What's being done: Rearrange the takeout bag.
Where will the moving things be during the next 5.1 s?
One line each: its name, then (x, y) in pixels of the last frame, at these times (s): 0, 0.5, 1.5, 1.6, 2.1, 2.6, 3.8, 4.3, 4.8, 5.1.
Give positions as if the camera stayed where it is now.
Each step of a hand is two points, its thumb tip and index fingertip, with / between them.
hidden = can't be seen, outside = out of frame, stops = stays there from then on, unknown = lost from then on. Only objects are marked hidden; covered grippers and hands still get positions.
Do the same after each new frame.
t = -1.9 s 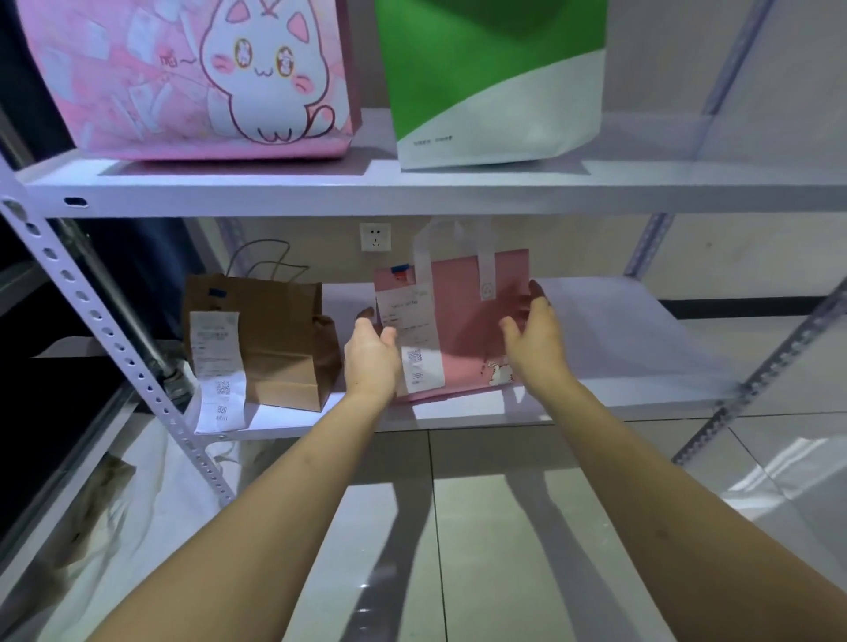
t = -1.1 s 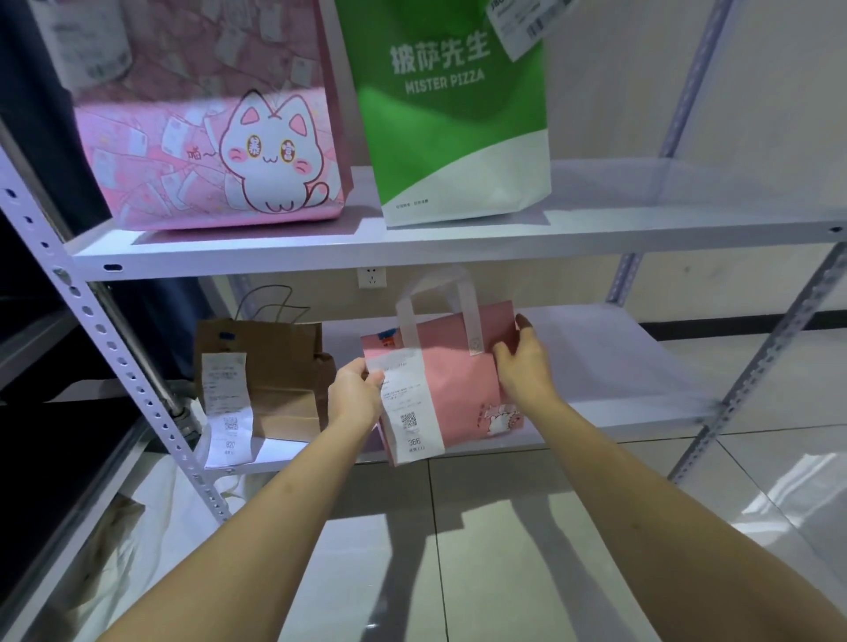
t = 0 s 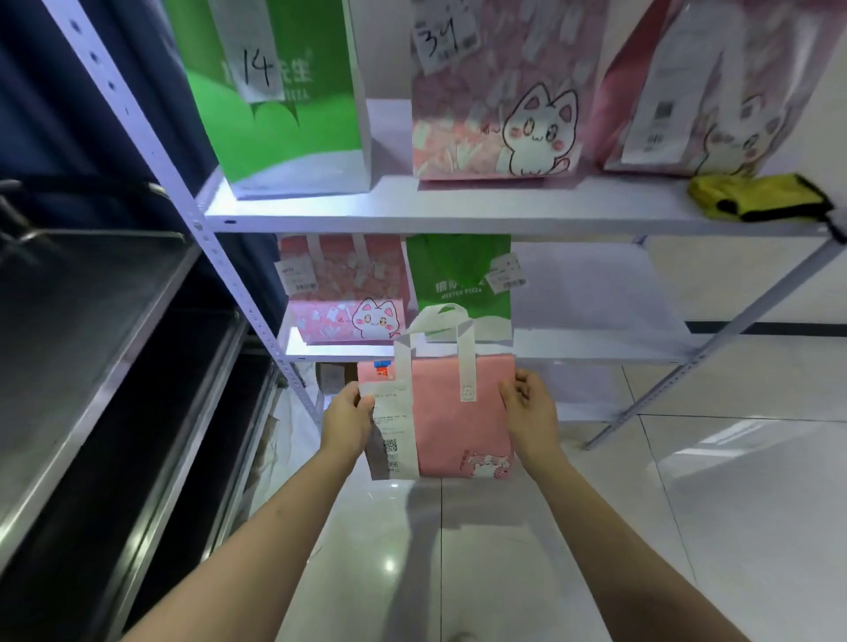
plain pink bag with white handles: (438, 417) (438, 395) (420, 382) (422, 379) (434, 378) (438, 393) (335, 307) (339, 297) (343, 288) (343, 287)
pink patterned cat bag: (347, 287) (347, 287) (349, 292) (349, 292) (360, 308) (331, 342) (237, 422) (244, 412) (258, 409) (261, 408)
left hand: (364, 399)/(374, 399) (364, 382)/(375, 382) (300, 290)/(278, 276) (300, 292)/(286, 276) (310, 318)/(309, 323) (292, 359)/(290, 367) (190, 432)/(189, 440) (202, 419)/(200, 423) (209, 417)/(208, 425) (211, 416)/(213, 421)
right hand: (504, 380)/(501, 379) (504, 353)/(500, 351) (474, 355)/(466, 364) (476, 354)/(470, 364) (491, 360)/(483, 362) (494, 367)/(486, 371) (369, 289)/(369, 288) unknown

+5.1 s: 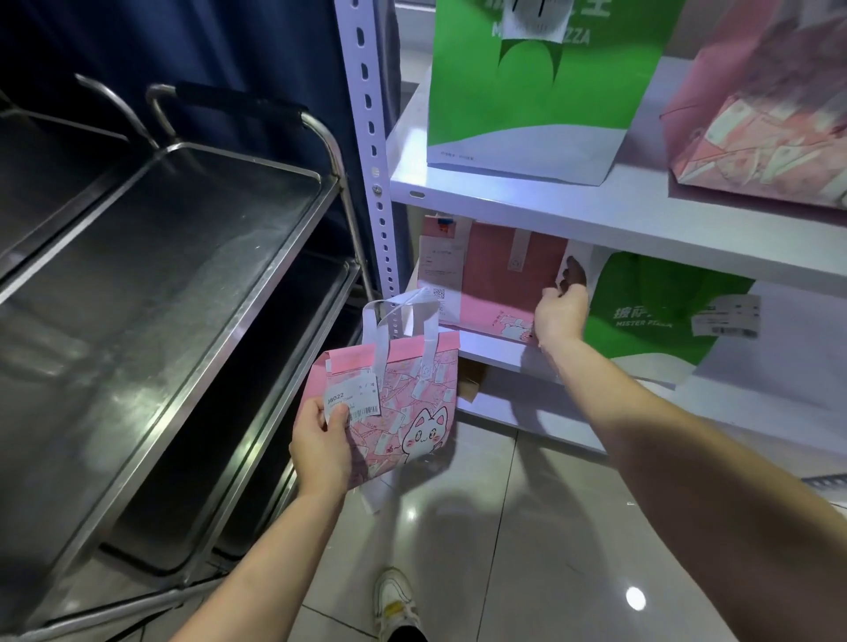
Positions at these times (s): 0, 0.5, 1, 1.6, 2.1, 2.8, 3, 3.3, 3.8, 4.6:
pink patterned cat bag: (390, 408) (446, 423) (624, 476) (769, 468) (820, 404) (781, 353) (783, 353) (786, 357) (798, 345) (798, 345)
left hand: (342, 406)/(343, 413) (394, 431)/(397, 433) (609, 477)/(613, 473) (754, 416)/(755, 432) (800, 359)/(809, 373) (771, 337)/(778, 339) (777, 342)/(774, 339) (796, 345)/(785, 333) (828, 380)/(803, 356) (553, 450)/(546, 428)
right hand: (552, 295)/(559, 274) (560, 396)/(559, 382) (814, 507)/(807, 499) outside outside outside outside outside outside (632, 472)/(618, 450)

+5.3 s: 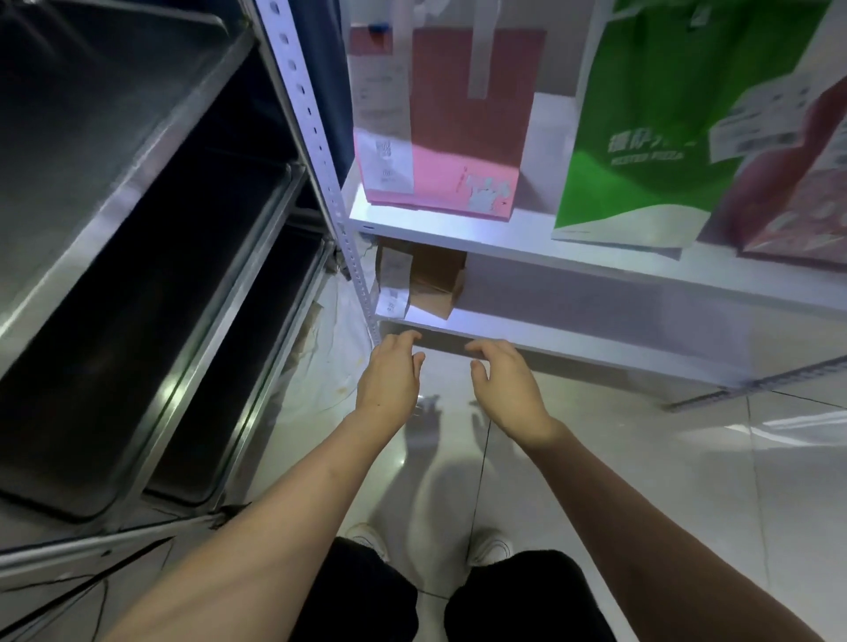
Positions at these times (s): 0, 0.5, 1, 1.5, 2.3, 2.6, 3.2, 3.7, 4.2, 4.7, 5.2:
brown paper bag: (421, 278) (421, 278) (421, 278) (423, 274) (448, 316) (460, 337) (583, 314) (726, 335) (811, 337) outside outside
left hand: (415, 352)/(415, 337) (395, 338)/(398, 332) (389, 323)/(390, 314) (384, 313)/(385, 304) (401, 310)/(393, 296) (406, 317)/(405, 307) (473, 266)/(486, 285) (597, 281)/(614, 309) (678, 276)/(688, 314) (630, 177)/(615, 185) (618, 98)/(590, 106)
right hand: (479, 363)/(469, 348) (444, 337)/(438, 329) (443, 310)/(441, 312) (453, 283)/(459, 283) (494, 318)/(488, 324) (522, 339)/(514, 349) (704, 316)/(691, 325) outside outside outside outside

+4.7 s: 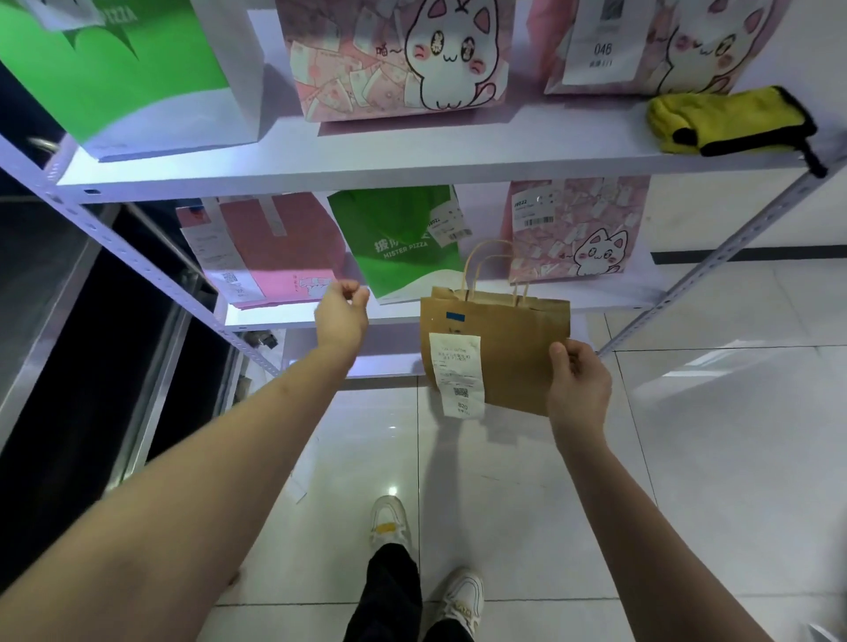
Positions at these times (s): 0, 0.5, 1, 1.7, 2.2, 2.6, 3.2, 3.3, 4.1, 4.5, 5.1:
brown paper bag: (494, 352) (511, 321) (525, 337) (523, 396) (476, 337) (427, 268) (413, 249) stops
green Mister Pizza bag: (400, 242) (400, 239) (419, 252) (391, 355) (329, 406) (316, 394) (320, 376) (323, 375) (331, 374) (348, 387) (331, 422)
left hand: (362, 291)/(361, 293) (356, 233)/(344, 239) (383, 261)/(386, 261) (359, 358)/(361, 365) (294, 408)/(291, 424) (279, 398)/(281, 410) (289, 385)/(289, 399) (290, 386)/(292, 399) (300, 382)/(305, 388) (309, 392)/(316, 395) (292, 428)/(296, 434)
right hand: (561, 347)/(551, 353) (574, 324)/(563, 329) (592, 339)/(577, 344) (603, 373)/(589, 375) (539, 324)/(530, 328) (475, 263)/(471, 265) (459, 236)/(456, 232) (459, 237)/(456, 231) (463, 247)/(463, 229) (440, 309)/(439, 302) (390, 392)/(383, 397)

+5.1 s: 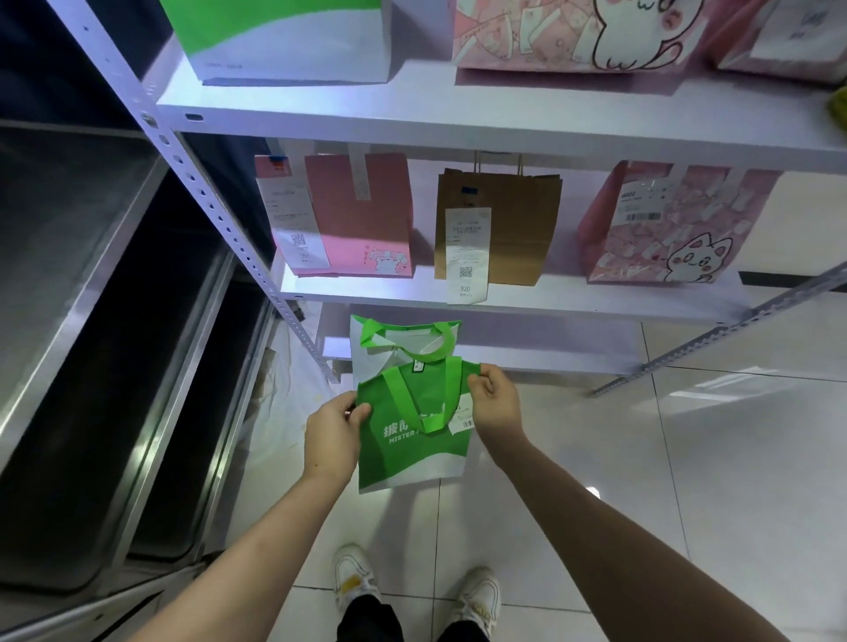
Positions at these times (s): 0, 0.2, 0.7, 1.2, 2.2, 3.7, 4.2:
green Mister Pizza bag: (412, 408) (395, 411) (380, 394) (382, 359) (372, 329) (360, 315) (364, 313)
left hand: (361, 408)/(366, 415) (343, 409)/(350, 416) (334, 386)/(337, 392) (341, 334)/(348, 337) (336, 317)/(335, 323) (326, 326)/(325, 335) (332, 326)/(329, 325)
right hand: (472, 382)/(465, 387) (455, 390)/(446, 394) (424, 374)/(420, 383) (417, 322)/(414, 329) (415, 314)/(411, 317) (393, 318)/(394, 311) (399, 318)/(399, 316)

